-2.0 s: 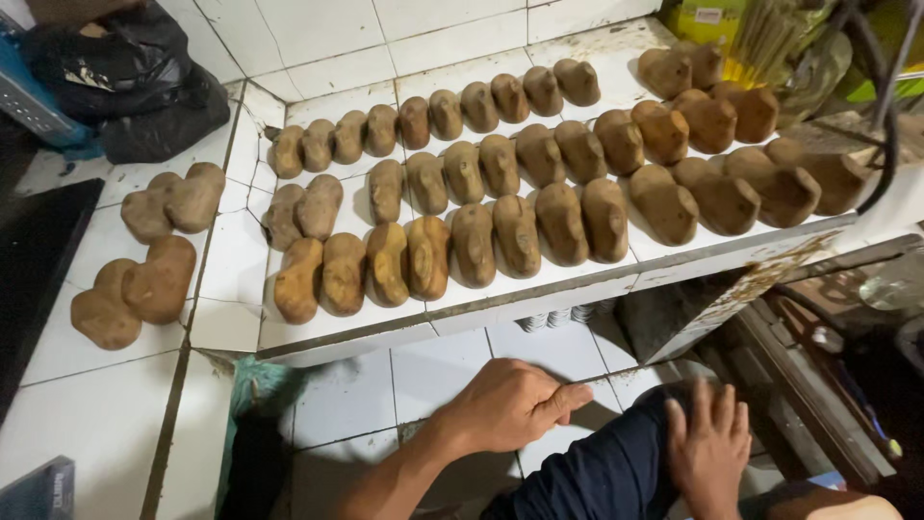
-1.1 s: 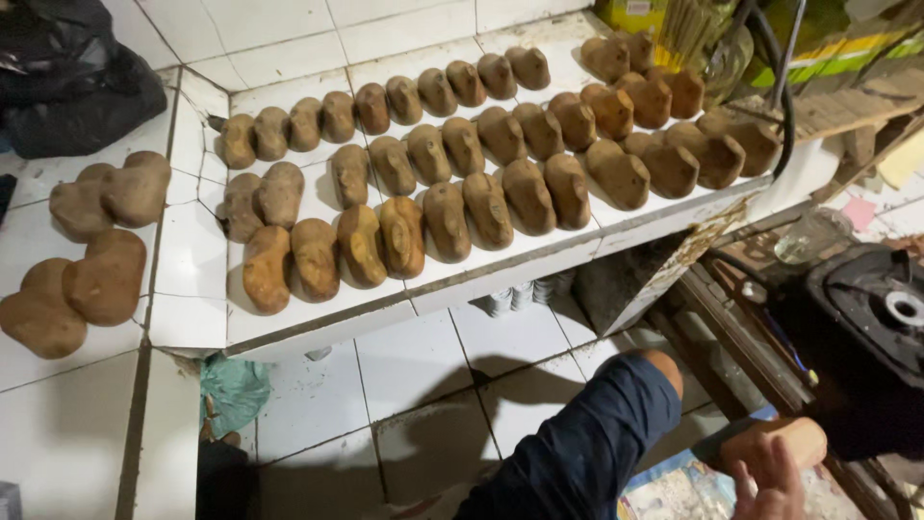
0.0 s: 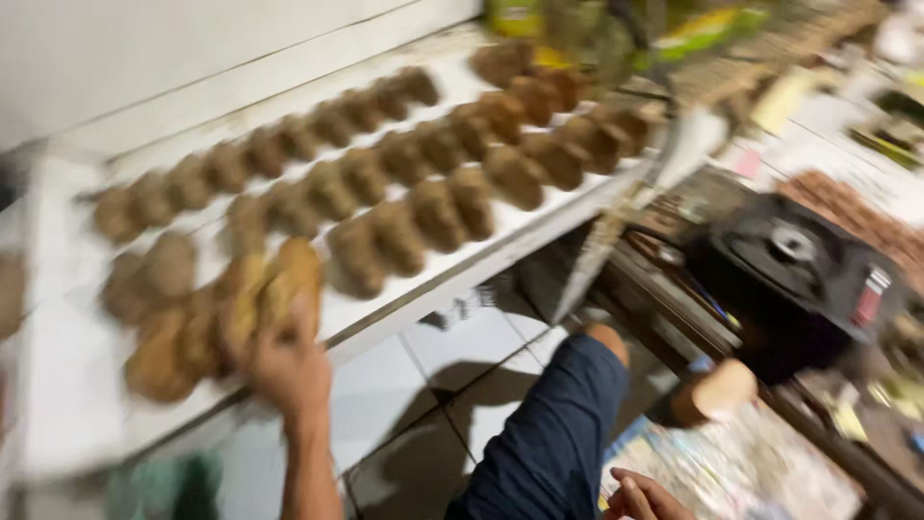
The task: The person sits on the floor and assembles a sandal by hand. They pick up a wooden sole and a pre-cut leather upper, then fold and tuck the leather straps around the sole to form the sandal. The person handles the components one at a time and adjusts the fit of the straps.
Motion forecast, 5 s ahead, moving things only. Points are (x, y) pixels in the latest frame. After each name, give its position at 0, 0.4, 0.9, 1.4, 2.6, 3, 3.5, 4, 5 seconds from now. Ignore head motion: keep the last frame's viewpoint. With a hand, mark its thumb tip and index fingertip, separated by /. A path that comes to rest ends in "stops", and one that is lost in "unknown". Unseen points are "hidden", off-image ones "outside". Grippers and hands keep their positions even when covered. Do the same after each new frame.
pair of yellowish wooden shoe lasts: (271, 292) (700, 492) outside (662, 448) (305, 321) (305, 321) hidden hidden hidden
small wooden shoe last: (152, 199) hidden hidden hidden (148, 208) (110, 143) outside outside (742, 496)
small wooden shoe last: (115, 214) hidden hidden hidden (98, 213) (74, 149) (733, 493) outside hidden
thin tan oval sole: hidden (731, 405) (731, 405) (731, 405) (731, 405) (731, 405) (731, 405) (731, 405) (769, 447)
left hand: (303, 299)/(273, 290) (676, 501)/(679, 471) outside (652, 487)/(646, 451) (137, 177)/(120, 192) (74, 104)/(68, 159) outside/(737, 497) (715, 458)/(761, 471) (738, 484)/(738, 460)
right hand: (623, 477)/(612, 473) outside outside (661, 493)/(708, 472) (437, 357)/(429, 325) (537, 373)/(530, 350) outside outside outside/(795, 508)

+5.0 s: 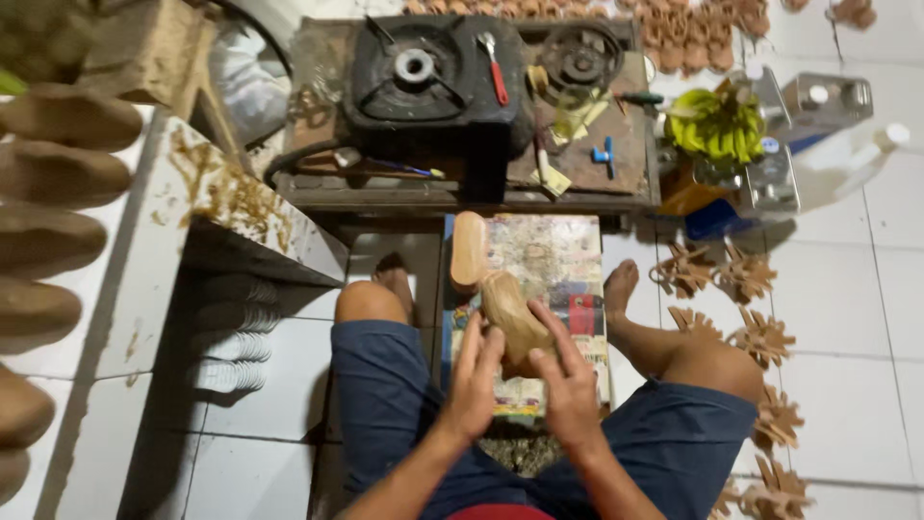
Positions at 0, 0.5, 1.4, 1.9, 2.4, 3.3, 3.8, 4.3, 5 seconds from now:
small wooden shoe last: (514, 321) (521, 333) (541, 340) (535, 356) (590, 452) (576, 370) (597, 386) (617, 441) outside
thin tan oval sole: (491, 283) (509, 315) (534, 317) (562, 366) (594, 422) (574, 344) (589, 361) (605, 417) (591, 505)
left hand: (493, 335)/(488, 304) (552, 401)/(489, 291) (564, 416)/(509, 283) (540, 387)/(516, 297) outside/(584, 392) (602, 444)/(556, 318) (605, 436)/(571, 330) (613, 487)/(594, 375) outside/(604, 435)
right hand: (538, 357)/(538, 310) (539, 386)/(562, 343) (549, 394)/(583, 354) (604, 365)/(566, 327) (641, 427)/(589, 413) (592, 419)/(619, 394) (578, 462)/(633, 419) (644, 507)/(706, 483) outside

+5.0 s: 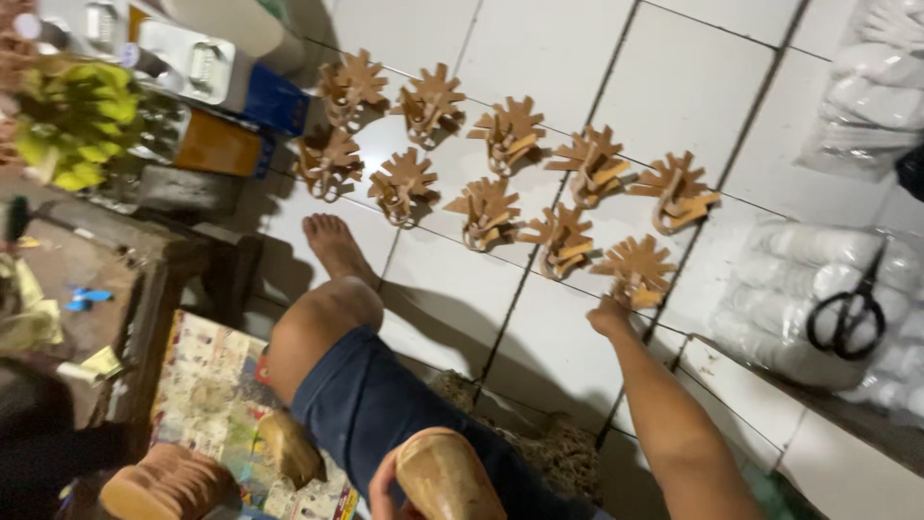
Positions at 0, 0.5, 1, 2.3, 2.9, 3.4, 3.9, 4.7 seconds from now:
small wooden shoe last: (448, 477) (420, 509) outside (219, 407) outside outside outside outside
thin tan oval sole: (442, 459) (415, 480) outside hidden outside outside outside outside
tan leather sandal upper: (635, 270) (605, 259) (183, 377) (103, 225) (118, 454) outside (197, 445) (316, 387)
tan leather sandal upper: (637, 277) (599, 280) (179, 400) (164, 401) stops
left hand: (441, 471)/(387, 407) outside/(370, 465) outside (247, 431)/(190, 376) outside outside outside outside/(237, 475)
right hand: (578, 298)/(588, 285) (590, 289)/(596, 272) (177, 374)/(178, 369) (103, 221)/(106, 253) (140, 447)/(102, 492) outside (218, 474)/(219, 511) (278, 384)/(296, 383)

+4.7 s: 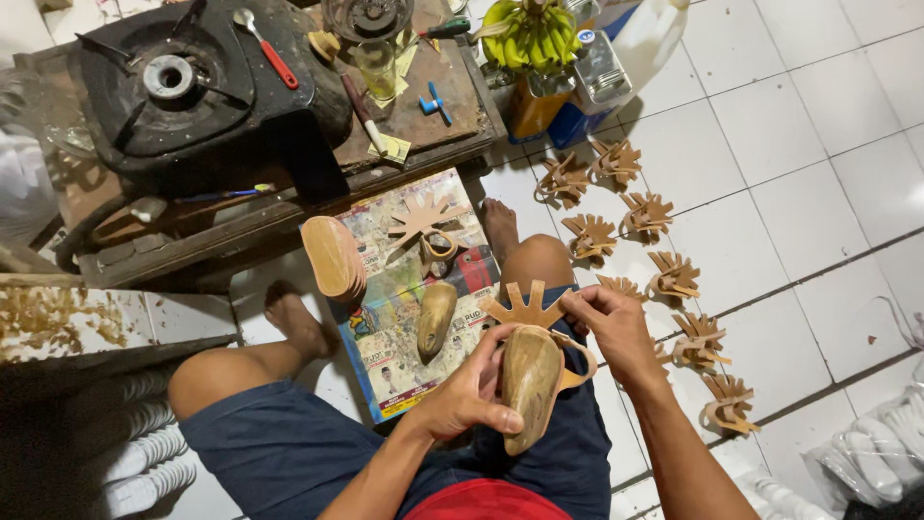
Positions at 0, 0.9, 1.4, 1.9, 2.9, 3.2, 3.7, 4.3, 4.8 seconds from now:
small wooden shoe last: (530, 384) (520, 379) (383, 393) (361, 466) (415, 327) (420, 322) (426, 328) (365, 319) (409, 358)
thin tan oval sole: (543, 376) (535, 373) (405, 380) (387, 445) (398, 296) (402, 289) (408, 294) hidden hidden
tan leather sandal upper: (541, 318) (541, 318) (542, 296) (512, 288) (488, 314) (492, 318) (499, 319) (512, 306) (360, 351)
left hand: (515, 426)/(527, 326) (497, 414)/(518, 318) (346, 433)/(384, 313) outside/(356, 370) (443, 388)/(357, 285) (444, 395)/(366, 278) (454, 405)/(377, 281) (382, 343)/(330, 275) (403, 357)/(412, 338)
right hand: (570, 299)/(565, 307) (584, 348)/(578, 346) (629, 333)/(605, 349) (571, 379)/(546, 352) (452, 361)/(468, 317) (452, 358)/(473, 314) (457, 364)/(478, 323) (524, 307)/(529, 308) (414, 400)/(414, 385)

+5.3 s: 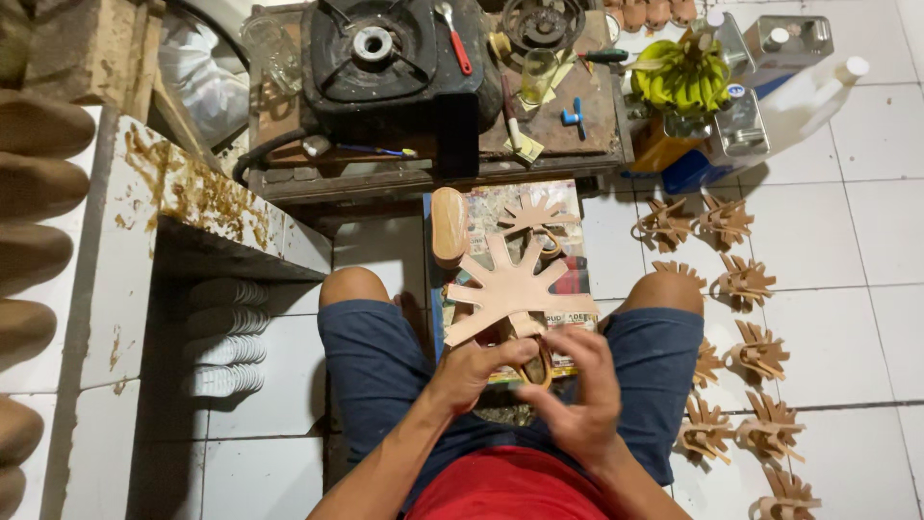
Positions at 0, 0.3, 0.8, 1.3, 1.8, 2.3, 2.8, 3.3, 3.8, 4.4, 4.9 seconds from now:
small wooden shoe last: (508, 341) (511, 347) (520, 399) (514, 447) (496, 510) (511, 489) (512, 489) (510, 493) stops
tan leather sandal upper: (513, 298) (526, 309) (530, 359) (520, 411) (509, 470) (515, 471) (514, 469) (512, 471) stops
left hand: (528, 351)/(532, 312) (540, 364)/(536, 332) (543, 422)/(542, 344) (531, 477)/(530, 380) outside/(526, 449) (500, 482)/(506, 446) (496, 484)/(502, 446) (499, 488)/(503, 448) (500, 497)/(503, 448) (495, 496)/(494, 452) (496, 494)/(495, 454)
right hand: (520, 384)/(551, 340) (555, 361)/(551, 346) (563, 357)/(593, 319) (538, 414)/(540, 400) (519, 482)/(518, 465) (520, 485)/(519, 457) (526, 486)/(515, 449) (521, 487)/(513, 456) (523, 494)/(511, 460) stops

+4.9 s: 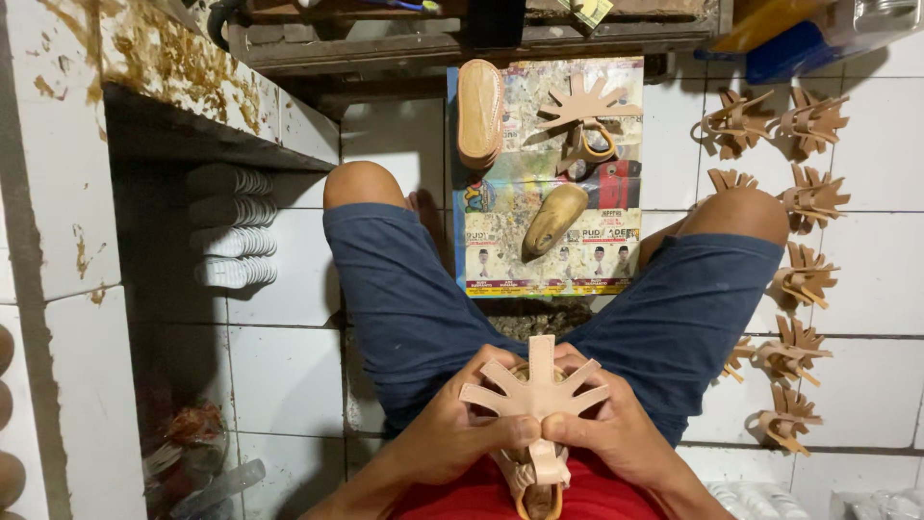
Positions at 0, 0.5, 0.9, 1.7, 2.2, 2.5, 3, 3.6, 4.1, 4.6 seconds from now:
small wooden shoe last: (537, 425) (532, 435) (513, 448) (493, 460) (484, 475) (524, 454) (547, 454) (585, 443) (533, 437) (590, 464)
tan leather sandal upper: (539, 404) (530, 417) (494, 419) (477, 428) (462, 446) (509, 416) (565, 413) (606, 418) (549, 399) (617, 443)
left hand: (527, 425)/(524, 378) (519, 442)/(513, 390) (489, 442)/(485, 389) (453, 445)/(447, 379) (443, 471)/(452, 399) (492, 447)/(493, 382) (535, 442)/(540, 384) (542, 400)/(555, 402) (505, 400)/(523, 390) (562, 422)/(570, 423)
right hand: (550, 427)/(538, 386) (545, 447)/(543, 365) (543, 425)/(533, 418) (530, 421)/(522, 431) (510, 451)/(446, 383) (564, 434)/(533, 325) (577, 435)/(556, 377) (633, 423)/(600, 361) (568, 420)/(547, 360) (656, 462)/(617, 409)

